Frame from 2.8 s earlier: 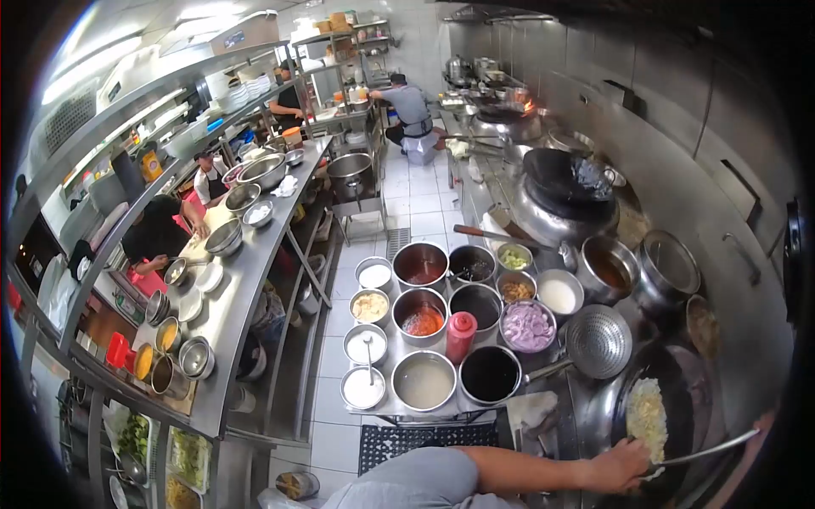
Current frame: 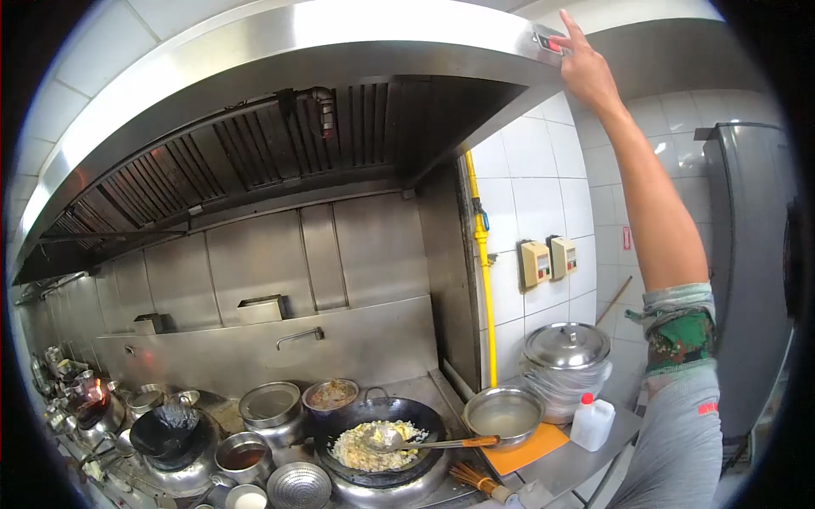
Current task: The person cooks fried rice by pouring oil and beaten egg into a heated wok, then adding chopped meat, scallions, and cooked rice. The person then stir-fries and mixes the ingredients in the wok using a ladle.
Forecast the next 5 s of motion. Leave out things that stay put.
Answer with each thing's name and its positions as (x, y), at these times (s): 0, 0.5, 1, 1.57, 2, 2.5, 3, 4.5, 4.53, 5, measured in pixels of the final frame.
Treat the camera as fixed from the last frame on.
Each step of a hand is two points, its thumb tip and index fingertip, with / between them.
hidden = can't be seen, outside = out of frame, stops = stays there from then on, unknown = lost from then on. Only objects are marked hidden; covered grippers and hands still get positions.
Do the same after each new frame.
metal ladle with wooden handle: (430, 443) (430, 443) (430, 443) (386, 399) (403, 385) (394, 387) (383, 379) (381, 377) (381, 378) (384, 390)

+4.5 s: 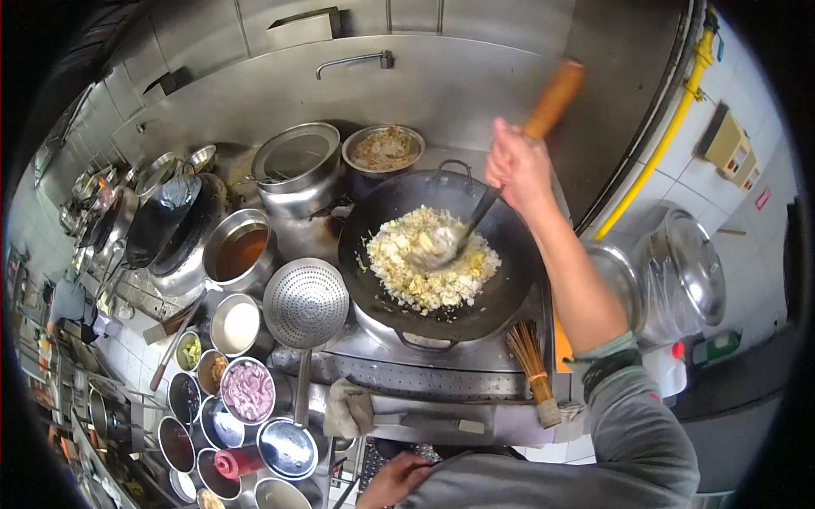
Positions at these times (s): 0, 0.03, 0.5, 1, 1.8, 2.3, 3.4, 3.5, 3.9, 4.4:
black wok with loop handles: (436, 257) (436, 257) (436, 257) (436, 257) (438, 297) (438, 278) (436, 298) (435, 298) (434, 278) (442, 264)
metal ladle with wooden handle: (499, 182) (499, 182) (497, 213) (470, 181) (539, 213) (526, 217) (542, 222) (522, 224) (542, 202) (481, 202)
left hand: (426, 475)/(428, 463) (426, 468)/(427, 459) (430, 418)/(425, 416) (419, 472)/(419, 464) (451, 432)/(439, 430) (438, 384)/(429, 380) (445, 432)/(434, 426) (452, 393)/(438, 388) (438, 380)/(425, 379) (451, 365)/(442, 346)
right hand: (491, 124)/(505, 156) (490, 127)/(503, 159) (511, 147)/(525, 181) (465, 122)/(484, 154) (553, 133)/(560, 162) (530, 130)/(543, 172) (557, 144)/(562, 177) (528, 141)/(535, 173) (551, 118)/(560, 158) (484, 148)/(494, 175)

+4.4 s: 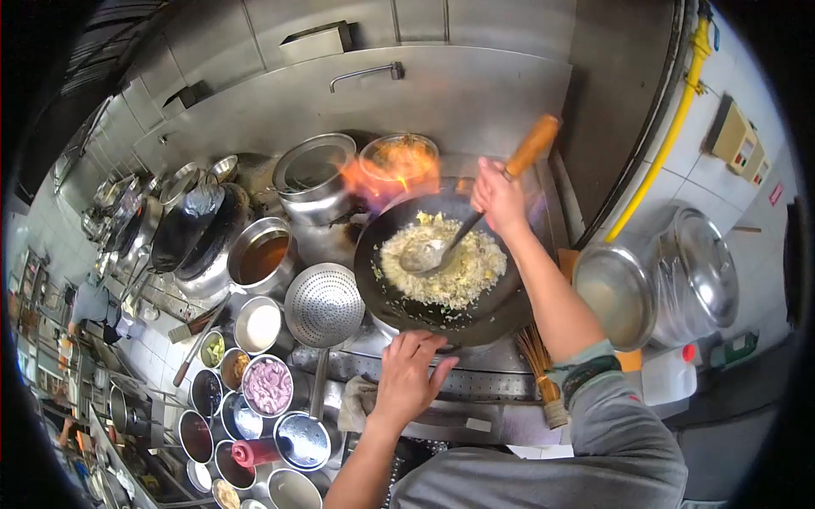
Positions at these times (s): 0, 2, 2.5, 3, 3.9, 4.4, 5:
black wok with loop handles: (446, 267) (499, 272) (499, 272) (499, 272) (442, 300) (446, 300) (443, 266)
metal ladle with wooden handle: (481, 209) hidden hidden (488, 357) (528, 250) (509, 236) (506, 230)

